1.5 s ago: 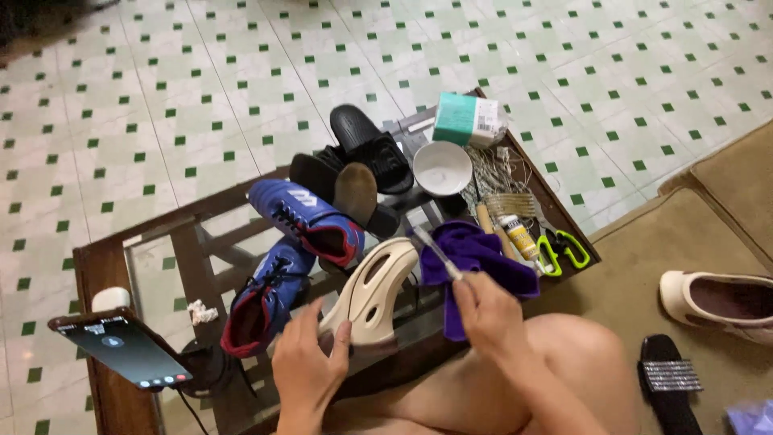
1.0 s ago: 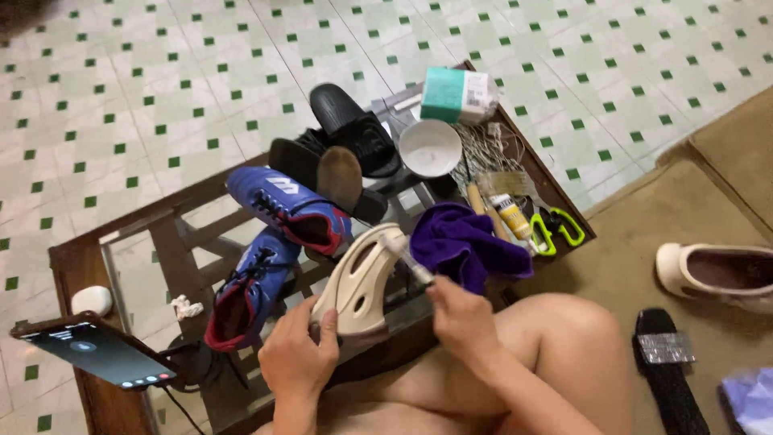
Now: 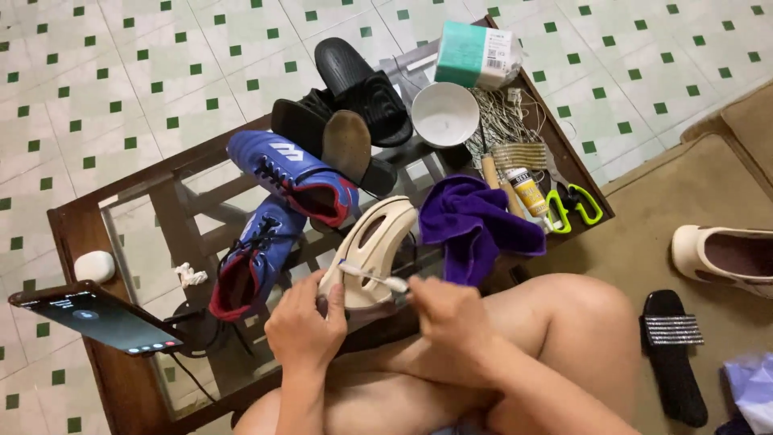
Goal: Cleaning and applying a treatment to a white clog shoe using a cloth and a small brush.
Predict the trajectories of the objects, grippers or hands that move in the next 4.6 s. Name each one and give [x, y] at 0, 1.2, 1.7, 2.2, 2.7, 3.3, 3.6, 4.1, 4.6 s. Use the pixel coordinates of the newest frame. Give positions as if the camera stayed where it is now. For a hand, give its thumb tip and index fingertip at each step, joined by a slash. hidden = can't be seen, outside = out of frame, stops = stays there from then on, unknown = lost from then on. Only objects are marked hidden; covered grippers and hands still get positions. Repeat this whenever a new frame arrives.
white and blue toothbrush: [394, 284] [427, 250] [445, 237] [428, 254] [415, 274] [399, 296] [405, 265] [426, 250] [459, 197]
purple cloth: [476, 227] [476, 227] [476, 227] [476, 227] [476, 227] [476, 227] [476, 227] [476, 227] [457, 230]
right hand: [417, 294]/[413, 291] [437, 270]/[434, 266] [451, 254]/[447, 259] [435, 273]/[433, 270] [438, 295]/[429, 285] [417, 310]/[416, 300] [429, 285]/[419, 284] [451, 274]/[438, 266] [465, 223]/[474, 206]

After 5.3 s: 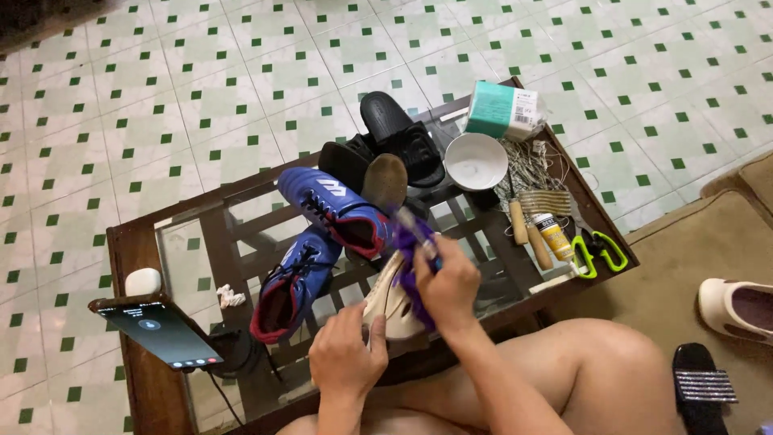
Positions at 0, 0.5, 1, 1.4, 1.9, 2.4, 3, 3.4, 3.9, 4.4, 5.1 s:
white and blue toothbrush: [426, 245] [477, 232] [508, 268] [591, 245] [529, 254] [456, 285] [459, 220] [445, 235] [499, 207] [453, 246] [417, 253]
purple cloth: [414, 268] [450, 279] [469, 310] [535, 279] [514, 265] [521, 266] [521, 266] [521, 266] [521, 266] [472, 258] [454, 285]
left hand: [380, 317]/[367, 307] [374, 316]/[362, 304] [422, 342]/[414, 314] [435, 358]/[450, 339] [326, 316]/[322, 298] [336, 304]/[335, 289] [354, 305]/[355, 292] [355, 305]/[356, 292] [353, 306]/[354, 293] [353, 306]/[355, 294] [354, 308]/[360, 297]
right hand: [420, 250]/[425, 245] [467, 248]/[471, 259] [489, 288]/[492, 302] [565, 261]/[556, 277] [512, 279]/[531, 247] [480, 298]/[480, 298] [496, 198]/[472, 209] [470, 220]/[451, 233] [539, 203]/[518, 205] [464, 263]/[461, 232] [440, 269]/[432, 239]

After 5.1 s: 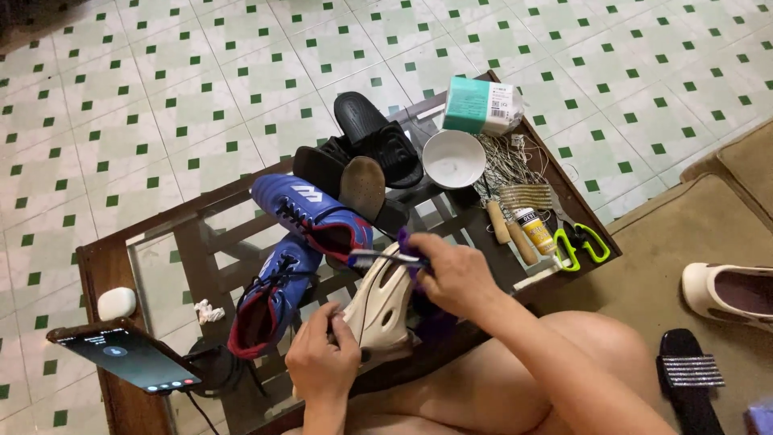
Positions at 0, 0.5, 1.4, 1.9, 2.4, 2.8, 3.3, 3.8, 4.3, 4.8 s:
cream clog with brown strap: [377, 312] [374, 318] [378, 314] [376, 313] [379, 307] [363, 297] [361, 297] [371, 308] stops
white and blue toothbrush: [396, 257] [356, 308] [379, 294] [380, 258] [435, 228] [480, 250] [502, 225] [418, 307] [440, 297] [431, 302]
purple cloth: [425, 296] [390, 281] [417, 266] [419, 309] [436, 307] [463, 313] [480, 291] [473, 274] stops
left hand: [334, 319]/[339, 307] [334, 316]/[338, 303] [343, 312]/[340, 322] [338, 312]/[341, 305] [340, 310]/[340, 303] [335, 294]/[329, 290] [332, 281]/[333, 284] [341, 299]/[340, 300] stops
right hand: [420, 272]/[410, 242] [392, 308]/[388, 286] [394, 285]/[392, 265] [401, 263]/[396, 246] [440, 255]/[438, 246] [476, 263]/[480, 272] [495, 232]/[494, 229] [450, 327]/[431, 312] [467, 323]/[453, 300] [463, 321]/[445, 305]

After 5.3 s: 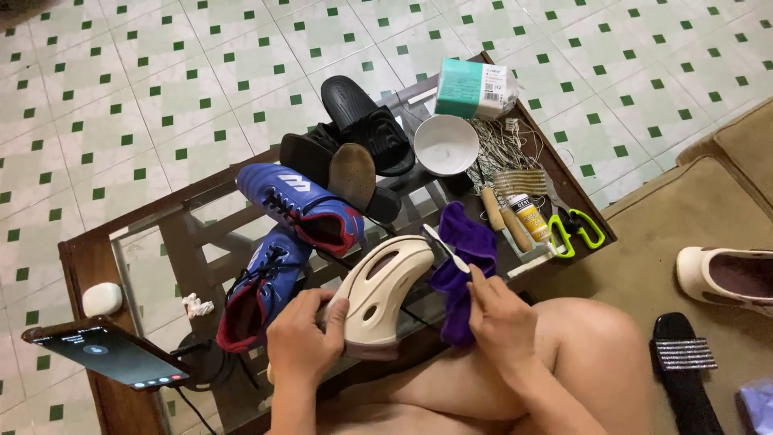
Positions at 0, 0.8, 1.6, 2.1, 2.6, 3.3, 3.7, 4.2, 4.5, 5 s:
cream clog with brown strap: [370, 304] [370, 313] [372, 312] [368, 305] [365, 302] [363, 299] [361, 297] [360, 295] [360, 296] [355, 291]
white and blue toothbrush: [460, 263] [449, 281] [450, 294] [471, 269] [439, 288] [398, 331] [481, 209] [480, 166] [484, 182] [435, 270]
left hand: [341, 302]/[336, 301] [348, 310]/[343, 313] [348, 308]/[341, 312] [341, 300]/[335, 306] [334, 295]/[331, 299] [330, 292]/[327, 298] [330, 291]/[327, 297] [329, 288]/[317, 282] [329, 290]/[333, 285] [324, 343]/[326, 276]
right hand: [474, 283]/[472, 264] [466, 302]/[461, 280] [466, 316]/[461, 293] [481, 294]/[482, 272] [452, 315]/[450, 287] [430, 353]/[411, 328] [497, 232]/[486, 198] [490, 192]/[499, 183] [489, 196]/[509, 213] [460, 295]/[449, 270]

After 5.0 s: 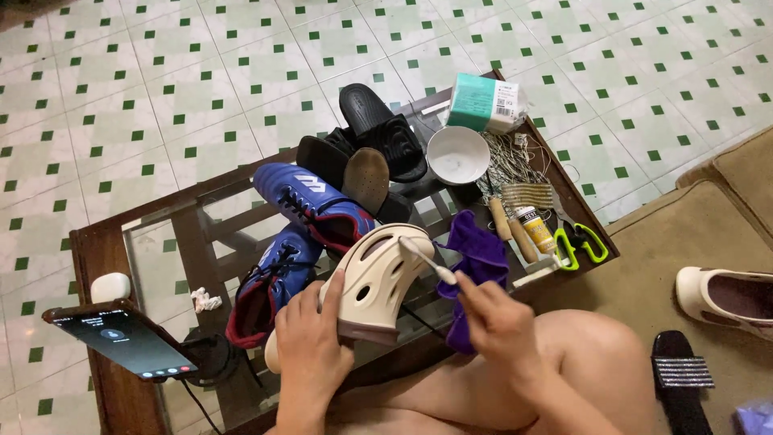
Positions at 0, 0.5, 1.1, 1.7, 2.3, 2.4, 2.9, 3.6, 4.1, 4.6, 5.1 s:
cream clog with brown strap: [365, 291] [367, 294] [367, 293] [367, 295] [368, 296] [368, 295] [368, 295] [368, 295] [368, 295] [379, 307] [380, 306]
white and blue toothbrush: [444, 274] [414, 320] [426, 302] [439, 273] [460, 287] [465, 289] [435, 297] [496, 212] [485, 187] [460, 256] [446, 279]
left hand: [332, 341]/[338, 275] [325, 323]/[328, 280] [327, 327]/[328, 279] [325, 330]/[329, 280] [329, 325]/[330, 280] [329, 324]/[330, 281] [328, 325]/[329, 280] [329, 324]/[329, 279] [329, 331]/[328, 279] [347, 331]/[342, 293] [347, 331]/[343, 294]
right hand: [468, 300]/[459, 275] [449, 338]/[428, 317] [456, 325]/[437, 302] [451, 303]/[449, 275] [472, 313]/[468, 290] [475, 316]/[473, 292] [447, 327]/[447, 299] [503, 238]/[504, 215] [497, 205]/[500, 211] [476, 281]/[471, 257] [475, 305]/[459, 280]

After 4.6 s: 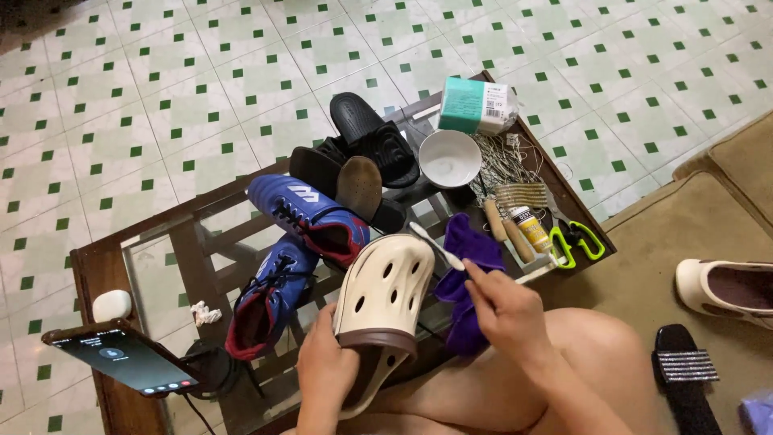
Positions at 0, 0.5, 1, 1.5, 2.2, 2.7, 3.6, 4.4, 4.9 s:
cream clog with brown strap: [376, 314] [378, 313] [378, 312] [379, 313] [375, 305] [373, 301] [367, 297] [368, 300] [374, 299]
white and blue toothbrush: [454, 261] [441, 284] [432, 296] [420, 332] [430, 305] [464, 262] [464, 262] [449, 267] [404, 328]
left hand: [344, 340]/[339, 302] [344, 340]/[340, 303] [343, 343]/[340, 304] [350, 333]/[342, 304] [343, 352]/[330, 300] [331, 326]/[327, 295] [316, 326]/[319, 293] [327, 332]/[323, 296] [332, 330]/[329, 295]
right hand: [471, 285]/[465, 262] [471, 309]/[454, 285] [469, 315]/[446, 292] [457, 343]/[432, 326] [464, 328]/[447, 302] [475, 288]/[476, 264] [473, 288]/[474, 265] [459, 293]/[461, 270] [440, 347]/[418, 326]

